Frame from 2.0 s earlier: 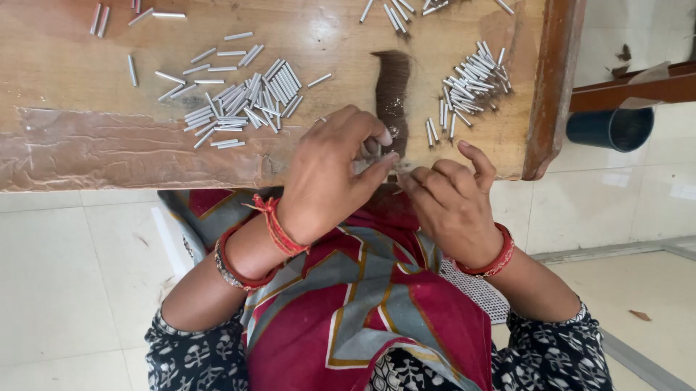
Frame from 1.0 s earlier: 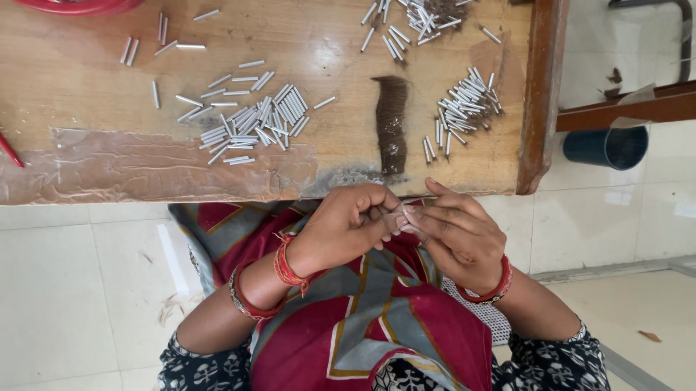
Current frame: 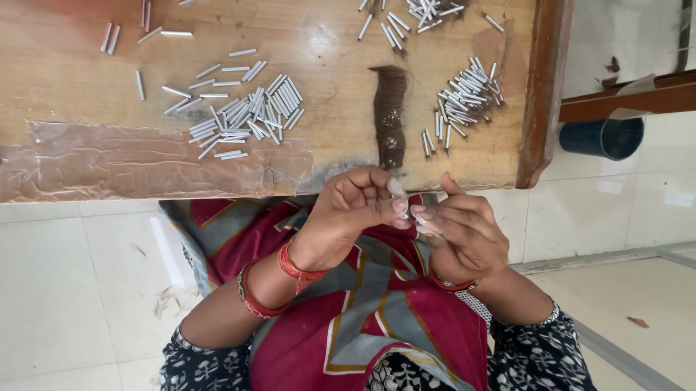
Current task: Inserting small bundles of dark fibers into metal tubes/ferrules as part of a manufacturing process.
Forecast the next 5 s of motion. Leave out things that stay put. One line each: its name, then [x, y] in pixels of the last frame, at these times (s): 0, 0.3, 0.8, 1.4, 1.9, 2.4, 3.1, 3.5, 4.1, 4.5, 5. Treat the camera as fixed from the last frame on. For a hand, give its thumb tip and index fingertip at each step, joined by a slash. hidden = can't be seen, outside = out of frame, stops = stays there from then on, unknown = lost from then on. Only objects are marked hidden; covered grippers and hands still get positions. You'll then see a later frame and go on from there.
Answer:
silver metal tube: [406, 214] [411, 221] [407, 205] [408, 205] [415, 204] hidden hidden hidden hidden hidden hidden
left hand: [395, 205]/[399, 193] [397, 210]/[396, 201] [391, 198]/[388, 187] [394, 204]/[388, 193] [401, 201]/[395, 193] [393, 160]/[395, 152] [392, 172]/[393, 151] [392, 167]/[392, 144] [372, 191]/[365, 182] [390, 209]/[387, 202] [394, 215]/[392, 213]
right hand: [426, 219]/[424, 211] [419, 222]/[421, 213] [417, 211]/[414, 196] [417, 219]/[417, 201] [423, 209]/[415, 194] [433, 194]/[405, 183] [414, 192]/[406, 186] [411, 196]/[405, 187] [401, 201]/[400, 195] [411, 213]/[409, 205] [417, 217]/[408, 206]

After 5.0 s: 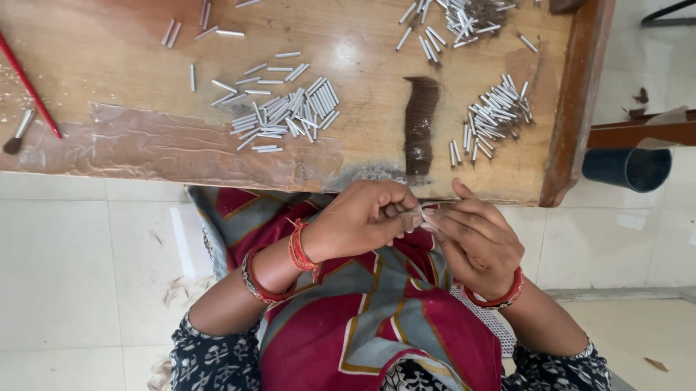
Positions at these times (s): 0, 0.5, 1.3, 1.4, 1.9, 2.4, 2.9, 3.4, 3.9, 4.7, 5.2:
silver metal tube: hidden hidden [432, 226] [432, 227] [431, 214] [433, 216] [434, 217] [440, 211] [449, 192] [464, 161] [464, 161]
small bundle of dark fibers: [428, 205] [423, 209] [435, 225] [436, 226] hidden hidden hidden hidden hidden hidden hidden
left hand: [417, 221]/[414, 219] [321, 131]/[320, 125] [419, 212]/[418, 203] [420, 215]/[417, 205] [416, 206]/[409, 195] [416, 211]/[412, 202] [416, 212]/[412, 205] [422, 208]/[416, 202] [414, 169]/[419, 161] [419, 186]/[421, 156] [422, 173]/[413, 159]
right hand: [438, 225]/[431, 213] [441, 221]/[436, 209] [441, 229]/[444, 221] [439, 231]/[444, 221] [438, 218]/[438, 205] [428, 228]/[445, 194] [441, 228]/[444, 208] [447, 216]/[442, 202] [453, 204]/[427, 191] [432, 202]/[426, 194] [431, 204]/[421, 188]

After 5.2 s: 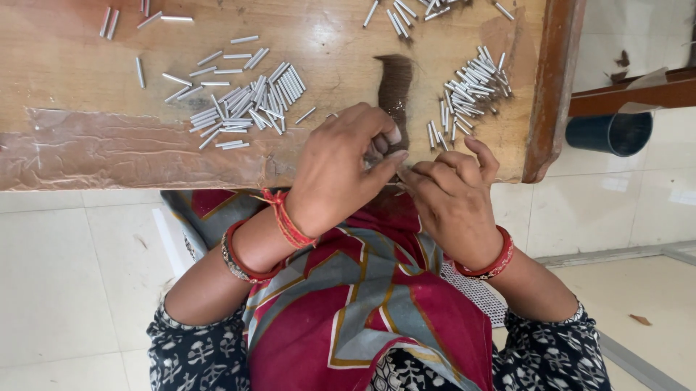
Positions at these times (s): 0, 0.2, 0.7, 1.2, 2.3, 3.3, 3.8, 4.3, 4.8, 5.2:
silver metal tube: [306, 115] [306, 115] [306, 115] [306, 115] [412, 210] [412, 200] [418, 197] hidden hidden hidden
small bundle of dark fibers: [398, 176] [392, 181] [406, 189] [408, 189] [418, 208] hidden hidden hidden hidden hidden
left hand: [399, 156]/[388, 141] [376, 164]/[362, 147] [389, 200]/[386, 192] [397, 207]/[396, 207] [397, 197]/[397, 186] [395, 197]/[389, 185] [401, 195]/[392, 188] [394, 150]/[394, 139] [395, 163]/[395, 136] [399, 164]/[397, 130]
right hand: [414, 186]/[401, 171] [408, 191]/[401, 178] [414, 203]/[408, 197] [421, 212]/[411, 198] [423, 213]/[425, 204] [412, 214]/[424, 178] [426, 202]/[419, 186] [437, 186]/[409, 171] [417, 185]/[406, 174] [414, 184]/[410, 179]

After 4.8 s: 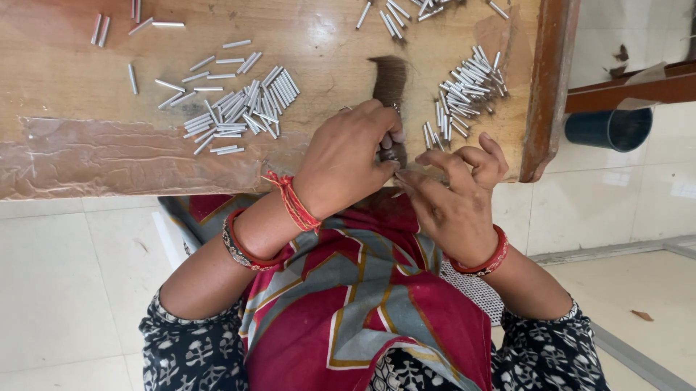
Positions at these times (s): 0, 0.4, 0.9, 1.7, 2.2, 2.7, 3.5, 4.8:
silver metal tube: hidden hidden hidden hidden hidden hidden [413, 217] [408, 204]
small bundle of dark fibers: hidden [402, 180] [390, 178] [397, 195] [401, 192] [402, 191] [417, 214] hidden
left hand: [391, 165]/[391, 138] [395, 166]/[393, 132] [380, 161]/[368, 141] [390, 199]/[386, 194] [389, 207]/[384, 202] [270, 123]/[274, 108] [398, 206]/[397, 196] [394, 204]/[388, 192]
right hand: [414, 187]/[403, 176] [411, 186]/[406, 181] [410, 190]/[399, 176] [403, 208]/[407, 188] [414, 209]/[406, 199] [420, 204]/[411, 195] [417, 219]/[422, 212] [419, 217]/[414, 198]

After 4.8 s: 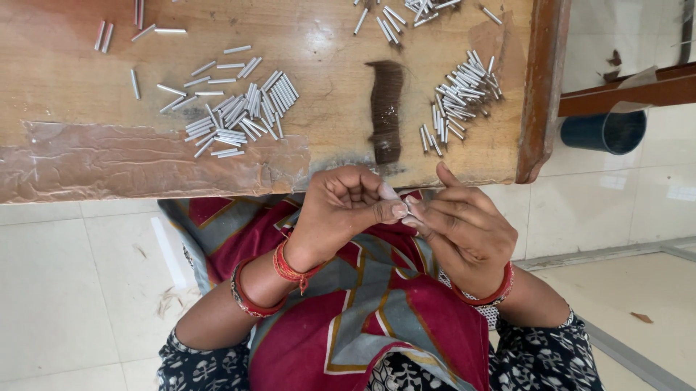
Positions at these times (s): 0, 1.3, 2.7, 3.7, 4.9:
left hand: [394, 208]/[387, 196] [391, 168]/[391, 143] [375, 206]/[378, 193] [285, 86]/[279, 84] [383, 201]/[391, 182]
right hand: [418, 220]/[413, 202] [410, 186]/[405, 180] [405, 206]/[401, 201] [416, 206]/[409, 196] [418, 208]/[417, 201]

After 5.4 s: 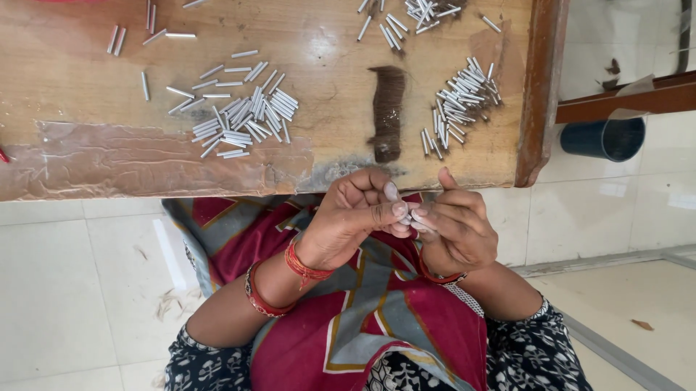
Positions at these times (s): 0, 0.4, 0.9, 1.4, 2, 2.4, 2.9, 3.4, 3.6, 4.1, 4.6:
silver metal tube: [407, 218] [404, 204] [404, 206] [409, 210] hidden hidden hidden hidden hidden hidden hidden
small bundle of dark fibers: hidden hidden hidden hidden hidden hidden [397, 186] [385, 183] [382, 191] [392, 208] [397, 201]
left hand: [393, 205]/[391, 196] [387, 197]/[384, 186] [389, 203]/[383, 192] [395, 209]/[386, 202] [384, 157]/[391, 149] [392, 169]/[392, 145] [393, 164]/[395, 137] [375, 163]/[363, 148] [358, 187]/[350, 175] [383, 211]/[379, 204] [369, 207]/[373, 201]
right hand: [420, 218]/[419, 209] [412, 209]/[411, 196] [408, 219]/[414, 186] [419, 220]/[413, 203] [430, 191]/[404, 182] [407, 196]/[401, 185] [409, 196]/[400, 190] [402, 196]/[393, 184] [395, 201]/[391, 191] [398, 219]/[397, 205] [415, 218]/[400, 205]

